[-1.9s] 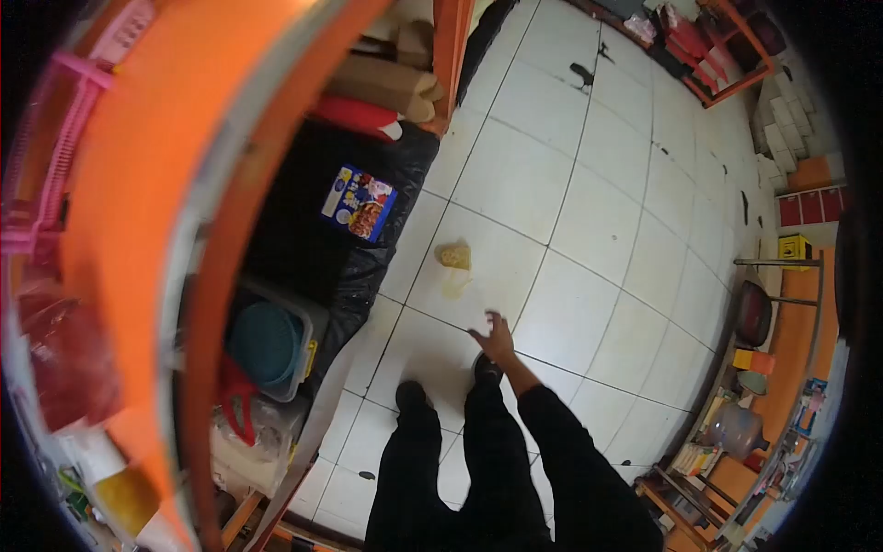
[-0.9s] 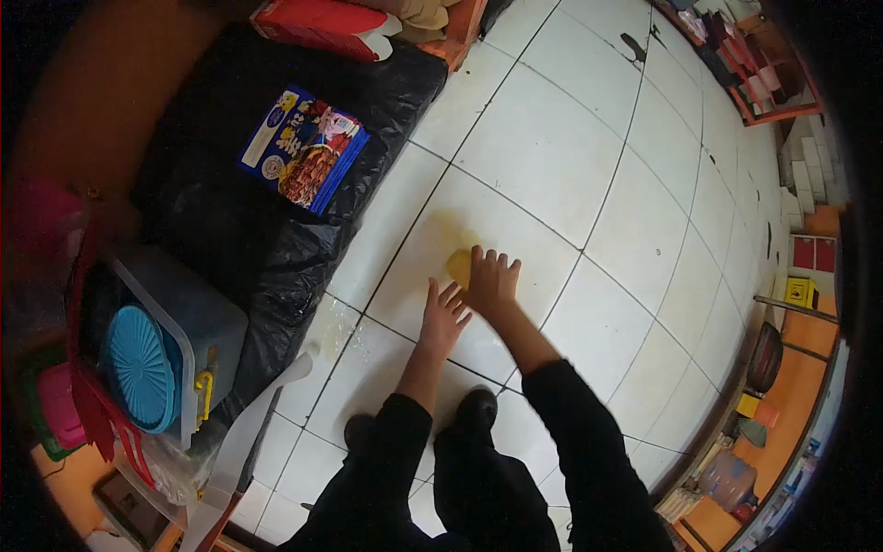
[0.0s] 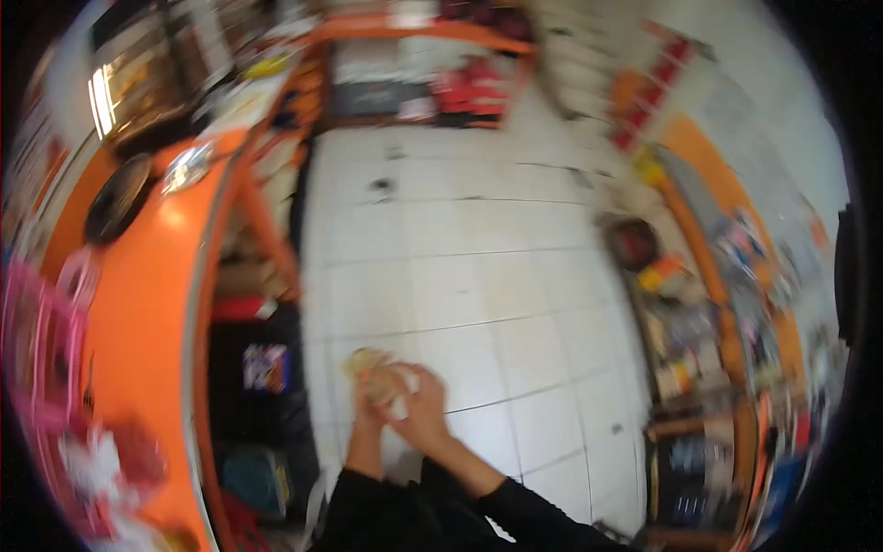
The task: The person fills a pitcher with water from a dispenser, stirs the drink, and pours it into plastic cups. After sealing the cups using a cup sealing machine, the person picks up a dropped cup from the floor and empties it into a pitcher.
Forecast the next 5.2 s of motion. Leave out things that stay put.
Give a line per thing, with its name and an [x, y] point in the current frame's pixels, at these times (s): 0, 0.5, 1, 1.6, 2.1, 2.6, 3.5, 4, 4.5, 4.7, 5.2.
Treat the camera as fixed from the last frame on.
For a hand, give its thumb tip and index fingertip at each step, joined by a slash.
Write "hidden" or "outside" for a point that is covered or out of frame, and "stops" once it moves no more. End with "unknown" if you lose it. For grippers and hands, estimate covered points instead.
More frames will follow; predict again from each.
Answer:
clear sealed plastic cup: [375, 375] [492, 347] [704, 347] [796, 437] hidden hidden hidden hidden hidden hidden hidden
left hand: [361, 370]/[376, 354] [482, 329]/[487, 312] [704, 328]/[700, 327] [790, 428]/[786, 435] unknown
right hand: [379, 405]/[389, 368] [593, 512]/[602, 506] [709, 475]/[712, 473] [747, 495]/[746, 497] unknown

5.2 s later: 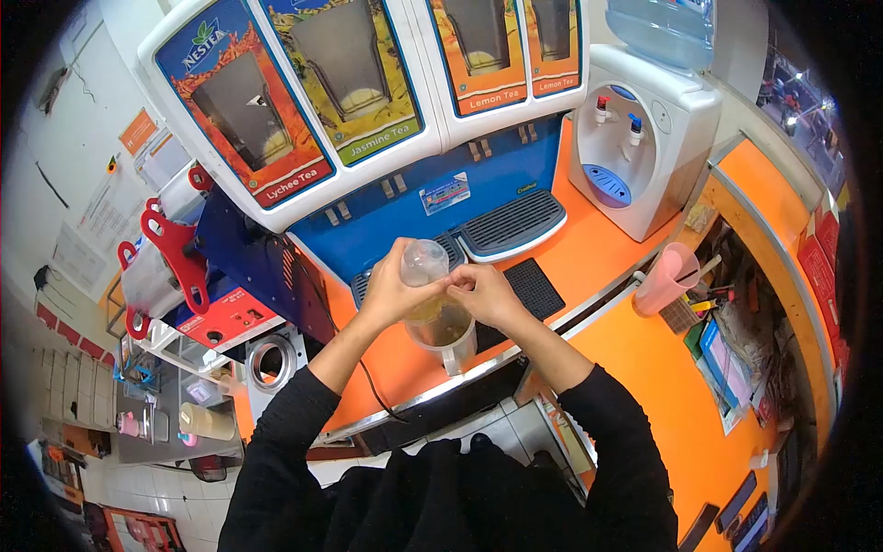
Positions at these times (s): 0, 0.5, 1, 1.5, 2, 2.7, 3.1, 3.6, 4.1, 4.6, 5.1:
clear sealed plastic cup: [424, 279] [413, 291] [419, 290] [423, 290] [422, 296] [420, 295] [423, 301] [421, 299] [427, 299] stops
left hand: [449, 283]/[420, 249] [434, 298]/[433, 264] [442, 297]/[437, 260] [448, 289]/[437, 261] [444, 271]/[433, 267] [428, 260]/[423, 271] [410, 250]/[439, 270] [412, 248]/[434, 265] [427, 254]/[436, 273] [426, 254]/[428, 274] [418, 250]/[430, 267]
right hand: [444, 292]/[447, 287] [437, 295]/[438, 296] [442, 300]/[448, 301] [447, 296]/[449, 302] [441, 283]/[442, 299] [437, 288]/[439, 301] [434, 284]/[435, 299] [436, 282]/[439, 303] [432, 285]/[437, 301] [432, 285]/[440, 302] [455, 311]/[451, 288]

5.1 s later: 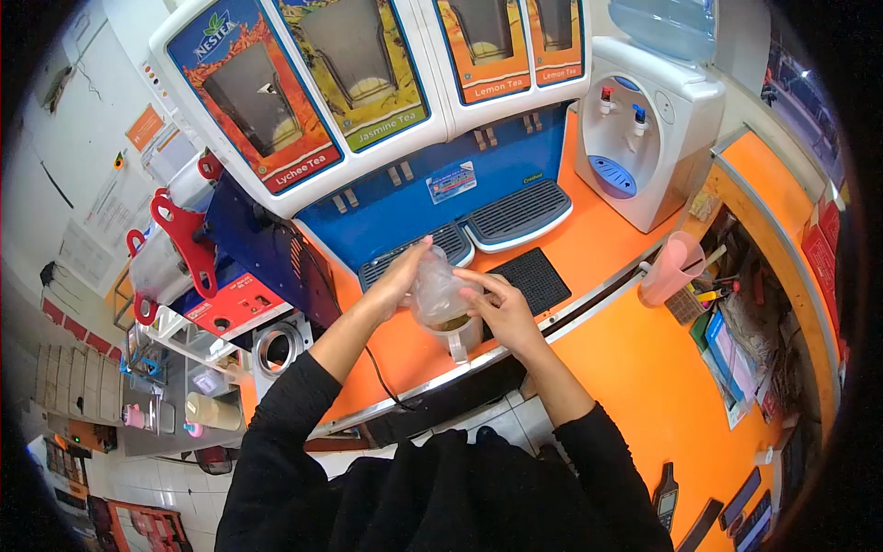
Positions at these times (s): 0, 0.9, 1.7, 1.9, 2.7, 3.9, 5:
clear sealed plastic cup: [437, 287] [435, 280] [433, 277] [440, 279] [440, 268] [426, 249] [434, 269]
left hand: [425, 234]/[436, 253] [447, 298]/[422, 243] [445, 293]/[416, 234] [438, 317]/[425, 241] [432, 290]/[431, 266] [423, 258]/[411, 222] [427, 300]/[430, 243]
right hand: [461, 294]/[458, 273] [463, 278]/[460, 269] [459, 289]/[463, 264] [468, 279]/[464, 259] [442, 282]/[446, 240] [448, 260]/[453, 245] [459, 268]/[459, 255]

